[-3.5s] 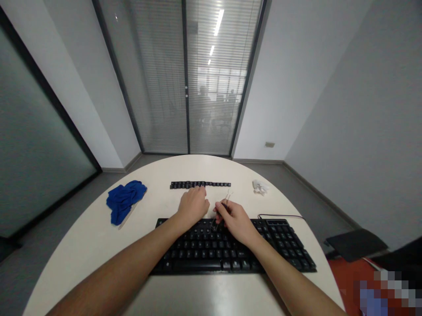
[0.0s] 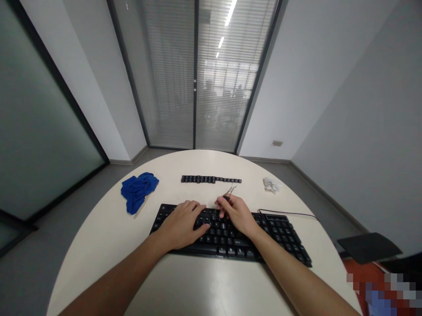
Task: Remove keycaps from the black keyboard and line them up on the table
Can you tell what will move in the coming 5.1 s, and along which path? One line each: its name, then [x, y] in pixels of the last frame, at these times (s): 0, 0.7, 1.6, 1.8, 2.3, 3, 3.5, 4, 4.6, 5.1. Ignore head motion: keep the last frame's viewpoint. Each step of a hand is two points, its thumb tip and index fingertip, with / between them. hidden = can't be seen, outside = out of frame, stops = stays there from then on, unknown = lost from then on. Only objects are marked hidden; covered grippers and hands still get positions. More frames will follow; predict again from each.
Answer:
wire keycap puller with black handle: [226, 199] [221, 205] [224, 199] [225, 197] [224, 201] [232, 198] [224, 212] [222, 213] [232, 192] [225, 182]
black keycap: hidden hidden [214, 214] [215, 213] [213, 211] [206, 212] [209, 213] [211, 212] [225, 196] [221, 185]
left hand: [208, 225]/[208, 210] [208, 225]/[208, 211] [208, 219]/[208, 212] [209, 218]/[208, 213] [213, 223]/[216, 220] [209, 215]/[210, 214] [208, 219]/[207, 219] [206, 215]/[207, 215] stops
right hand: [217, 197]/[216, 205] [213, 209]/[212, 211] [219, 201]/[216, 210] [219, 201]/[217, 207] [217, 206]/[215, 204] [228, 198]/[222, 199] [217, 216]/[213, 216] [217, 219]/[212, 214] [228, 199]/[227, 196] [223, 187]/[223, 185]

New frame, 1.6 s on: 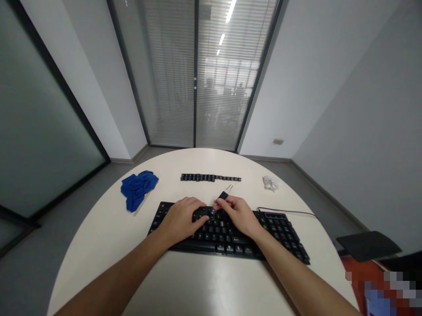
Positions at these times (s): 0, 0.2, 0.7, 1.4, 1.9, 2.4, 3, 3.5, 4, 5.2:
wire keycap puller with black handle: [223, 197] [225, 195] [223, 199] [231, 196] [223, 210] [222, 211] [232, 191] [225, 180] [222, 178] [229, 174]
black keycap: [214, 212] [214, 211] [213, 209] [205, 210] [208, 211] [210, 210] [225, 194] [221, 183] [218, 181] [217, 180]
left hand: [207, 217]/[207, 210] [208, 215]/[208, 211] [212, 220]/[215, 217] [208, 212]/[209, 211] [207, 216]/[207, 217] [205, 213]/[207, 213] [208, 214]/[209, 211] [207, 214]/[209, 212] [206, 214]/[208, 213] [212, 224]/[216, 213]
right hand: [218, 199]/[216, 207] [219, 198]/[216, 205] [216, 203]/[214, 202] [227, 196]/[221, 197] [216, 213]/[212, 213] [216, 217]/[211, 211] [227, 197]/[226, 194] [223, 185]/[222, 183] [221, 182]/[221, 179] [225, 170]/[221, 181]

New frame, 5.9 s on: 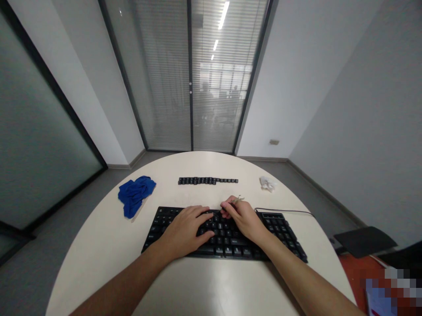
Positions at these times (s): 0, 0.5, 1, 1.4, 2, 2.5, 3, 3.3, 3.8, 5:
black keycap: hidden hidden hidden hidden hidden [218, 216] [214, 213] [213, 213] [203, 212] [213, 209]
left hand: [211, 233]/[215, 216] [211, 233]/[214, 217] [211, 233]/[214, 217] [210, 233]/[214, 217] [211, 232]/[214, 217] [211, 233]/[214, 217] [211, 224]/[215, 219] [212, 226]/[217, 222] [205, 217]/[206, 212] [208, 220]/[210, 211]
right hand: [222, 202]/[222, 210] [223, 202]/[224, 210] [222, 203]/[222, 208] [218, 209]/[218, 215] [219, 210]/[217, 215] [222, 202]/[220, 212] [218, 205]/[215, 212] [219, 205]/[215, 210] [225, 207]/[218, 211] [218, 210]/[216, 206]

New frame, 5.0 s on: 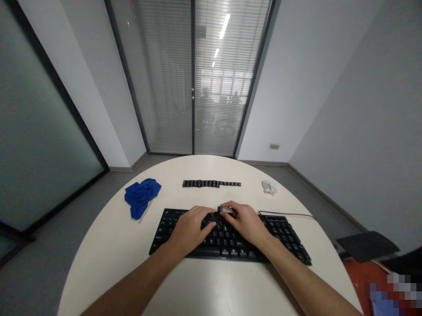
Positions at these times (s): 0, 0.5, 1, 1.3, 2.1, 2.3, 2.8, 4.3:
wire keycap puller with black handle: [228, 211] [232, 191] [226, 183] [226, 182] [226, 182] [231, 179] [241, 203] [237, 207]
black keycap: [218, 211] [226, 195] [222, 187] stops
left hand: [212, 222]/[215, 213] [212, 224]/[215, 221] [212, 225]/[216, 222] [212, 225]/[215, 222] [212, 225]/[216, 222] [215, 229]/[218, 219] [217, 235]/[220, 221] [216, 235]/[219, 221]
right hand: [222, 212]/[220, 209] [230, 197]/[229, 195] [226, 190]/[225, 187] [225, 189]/[224, 186] [224, 189]/[224, 184] [226, 180]/[226, 182] [231, 201]/[233, 210] [236, 202]/[234, 208]

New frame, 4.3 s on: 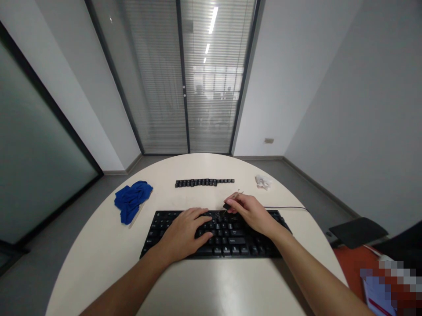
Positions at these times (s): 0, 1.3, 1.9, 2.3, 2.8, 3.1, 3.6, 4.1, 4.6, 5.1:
wire keycap puller with black handle: [229, 205] [224, 208] [225, 204] [225, 202] [228, 200] [224, 201] [219, 207] stops
black keycap: hidden hidden hidden hidden [220, 216] [213, 214] [208, 215] [208, 215] hidden hidden
left hand: [209, 234]/[212, 220] [209, 234]/[213, 220] [209, 234]/[213, 220] [209, 234]/[213, 220] [209, 233]/[213, 219] [207, 225]/[210, 217] [205, 222]/[207, 215] [204, 221]/[208, 215] [207, 223]/[213, 218] [208, 225]/[212, 222]
right hand: [227, 200]/[226, 205] [219, 211]/[218, 217] [221, 208]/[221, 214] [220, 207]/[222, 212] [222, 202]/[224, 208] [218, 203]/[217, 209] [211, 212]/[211, 215] [212, 210]/[211, 214] [214, 208]/[212, 207] [213, 208]/[212, 209]

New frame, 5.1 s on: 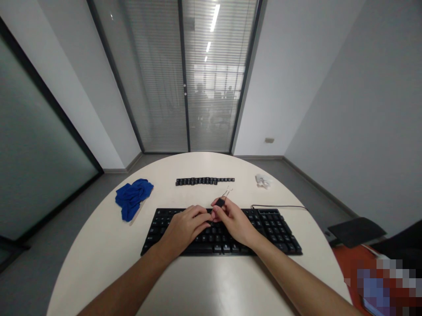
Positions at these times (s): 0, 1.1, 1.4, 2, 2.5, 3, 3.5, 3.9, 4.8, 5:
wire keycap puller with black handle: [220, 203] [222, 205] [221, 212] [221, 215] [235, 191] [226, 183] [224, 181] [226, 182] [227, 177] [243, 173]
black keycap: hidden [201, 214] [202, 212] [210, 215] [224, 194] [219, 185] stops
left hand: [209, 223]/[213, 220] [207, 217]/[205, 214] [205, 219]/[203, 207] [207, 222]/[207, 213] [209, 230]/[211, 221] stops
right hand: [214, 206]/[213, 207] [219, 206]/[215, 210] [216, 216]/[211, 211] [216, 219]/[211, 214] [227, 195]/[227, 193] [225, 188]/[224, 185] [219, 183]/[225, 184] [223, 186]/[223, 184] [222, 176]/[224, 179] [243, 163]/[231, 174]

